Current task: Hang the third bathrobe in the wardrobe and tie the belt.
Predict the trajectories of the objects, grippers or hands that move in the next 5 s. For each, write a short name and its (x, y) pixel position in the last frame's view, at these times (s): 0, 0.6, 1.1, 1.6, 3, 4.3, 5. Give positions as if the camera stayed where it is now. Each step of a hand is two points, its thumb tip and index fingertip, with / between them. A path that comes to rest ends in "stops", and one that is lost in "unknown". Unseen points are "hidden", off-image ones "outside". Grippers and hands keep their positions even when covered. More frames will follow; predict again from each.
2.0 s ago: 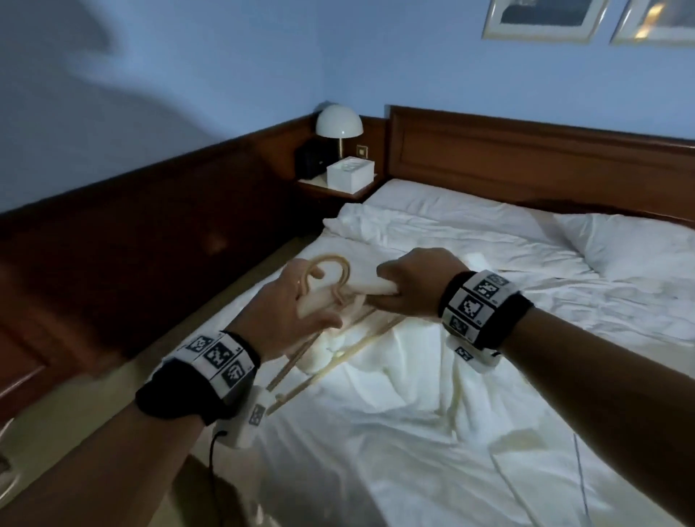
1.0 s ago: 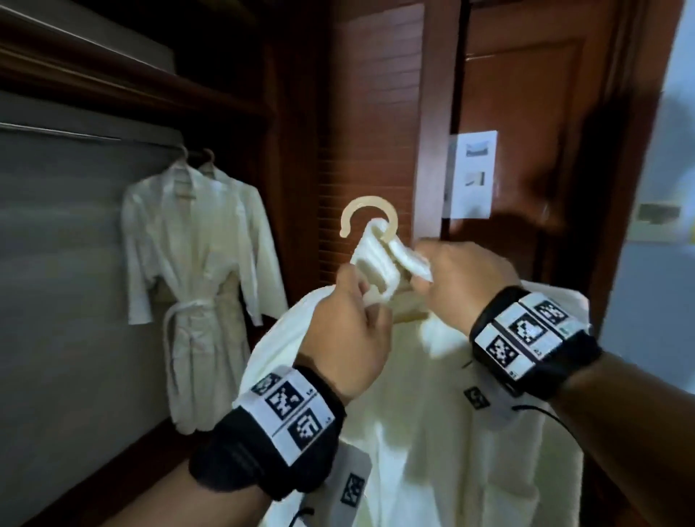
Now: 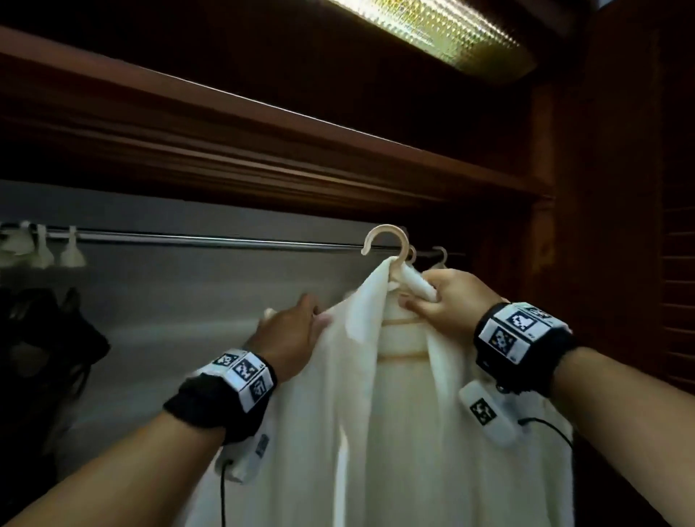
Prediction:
white bathrobe: (386, 413) (347, 333) (338, 352) (334, 356) (315, 387) (349, 427) (350, 448)
beige plastic hanger: (397, 304) (344, 271) (345, 296) (341, 287) (321, 286) hidden hidden
left hand: (328, 316)/(317, 322) (304, 275)/(300, 281) (306, 298)/(297, 304) (298, 290)/(293, 302) (304, 306)/(274, 290) outside outside
right hand: (400, 301)/(421, 304) (366, 261)/(370, 270) (371, 292)/(380, 302) (360, 278)/(370, 287) (365, 329)/(379, 293) (410, 508)/(417, 491) outside

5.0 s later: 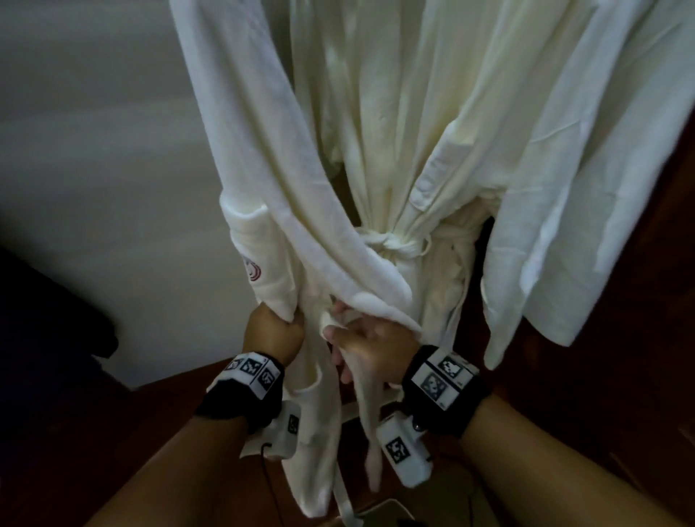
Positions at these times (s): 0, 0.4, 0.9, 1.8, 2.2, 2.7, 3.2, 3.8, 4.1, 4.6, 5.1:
white bathrobe: (288, 217) (305, 176) (296, 169) (287, 195) (296, 202) (287, 191) (301, 199) (374, 211) (357, 244) (305, 243) (274, 207)
white bathrobe belt: (343, 494) (359, 321) (356, 287) (243, 436) (222, 318) (189, 275) (151, 314) (239, 328) (537, 407) (431, 455) (484, 405)
left hand: (298, 304)/(294, 301) (338, 293)/(317, 265) (239, 247)/(219, 236) (258, 326)/(257, 291) (189, 334)/(188, 341) (127, 278)/(133, 273) (100, 338)/(98, 349) (266, 268)/(243, 261) (297, 340)/(277, 330) (338, 369)/(308, 323) (332, 244)/(311, 221)
right hand: (324, 325)/(327, 322) (376, 331)/(366, 345) (333, 301)/(334, 322) (289, 304)/(297, 316) (336, 297)/(333, 310) (321, 293)/(325, 301) (367, 283)/(370, 298) (652, 411)/(643, 414) (592, 443)/(572, 432) (436, 503)/(448, 488) outside

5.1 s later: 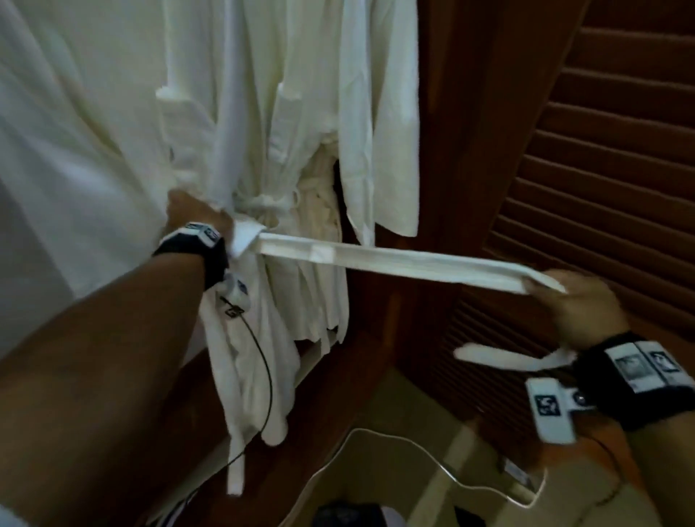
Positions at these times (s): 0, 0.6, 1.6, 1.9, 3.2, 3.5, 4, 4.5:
white bathrobe: (163, 174) (223, 165) (129, 206) (168, 192) (141, 191) (156, 191) (158, 196) (161, 220)
white bathrobe belt: (380, 261) (338, 287) (210, 370) (218, 366) (233, 391) (242, 402) (182, 332) (187, 434)
left hand: (224, 208)/(193, 196) (267, 274)/(270, 272) (202, 385)/(188, 372) (213, 395)/(206, 368) (217, 404)/(220, 400) (235, 434)/(234, 415) (215, 453)/(213, 457) (151, 462)/(161, 454)
right hand: (524, 281)/(524, 278) (352, 298)/(344, 284) (224, 388)/(221, 353) (225, 372)/(226, 349) (260, 390)/(271, 390) (274, 382)/(254, 380) (171, 309)/(157, 302) (230, 395)/(244, 400)

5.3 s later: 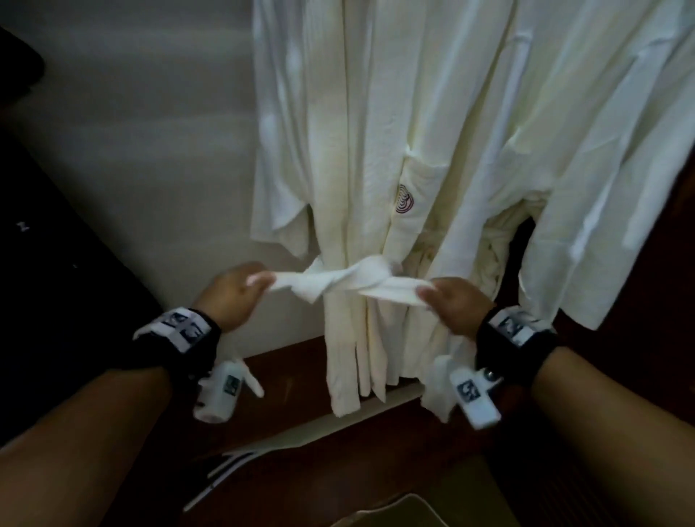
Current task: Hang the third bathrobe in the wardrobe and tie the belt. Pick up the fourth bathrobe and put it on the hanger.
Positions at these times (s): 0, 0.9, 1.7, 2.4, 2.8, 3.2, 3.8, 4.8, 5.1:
white bathrobe: (369, 174) (348, 77) (415, 24) hidden hidden hidden hidden hidden hidden
left hand: (263, 272)/(264, 283) outside outside outside unknown
right hand: (420, 281)/(427, 306) outside outside outside unknown

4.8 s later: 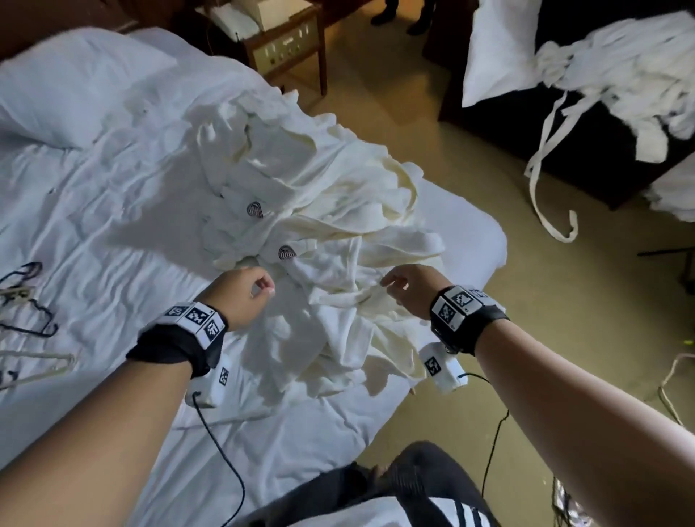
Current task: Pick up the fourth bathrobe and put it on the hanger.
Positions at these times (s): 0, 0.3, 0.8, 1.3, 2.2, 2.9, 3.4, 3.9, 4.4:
white bathrobe: (304, 196) (304, 196) (313, 202) (293, 228) outside outside outside outside outside
beige plastic hanger: (30, 365) (30, 365) (30, 365) (30, 365) (30, 365) (30, 365) (30, 365) (30, 365) (10, 364)
left hand: (270, 288)/(270, 290) (300, 234)/(301, 230) (296, 208)/(300, 196) (268, 285)/(275, 281) unknown
right hand: (391, 286)/(382, 286) (398, 228)/(391, 229) (376, 199)/(367, 194) (328, 245)/(322, 238) outside outside outside outside/(20, 436) (34, 413)/(41, 371)

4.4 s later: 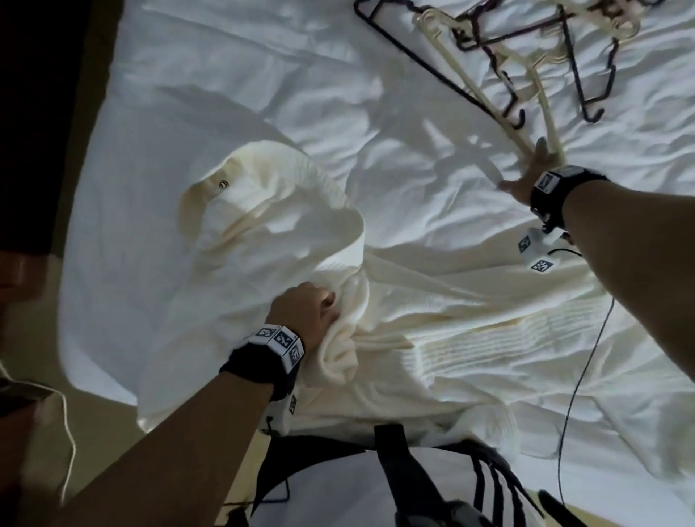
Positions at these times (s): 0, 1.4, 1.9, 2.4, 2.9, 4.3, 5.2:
white bathrobe: (358, 315) (348, 470) (339, 507) (314, 498) outside outside outside
beige plastic hanger: (505, 87) (366, 421) (233, 486) (212, 494) (223, 454) outside outside
left hand: (339, 311)/(326, 312) (126, 503)/(144, 508) (154, 518)/(164, 526) (88, 520)/(77, 510) (133, 512)/(133, 495) outside outside
right hand: (496, 183)/(535, 145) (475, 466)/(485, 480) (305, 500)/outside (253, 500)/(283, 497) (223, 440)/(245, 417) (248, 526)/(222, 464) outside

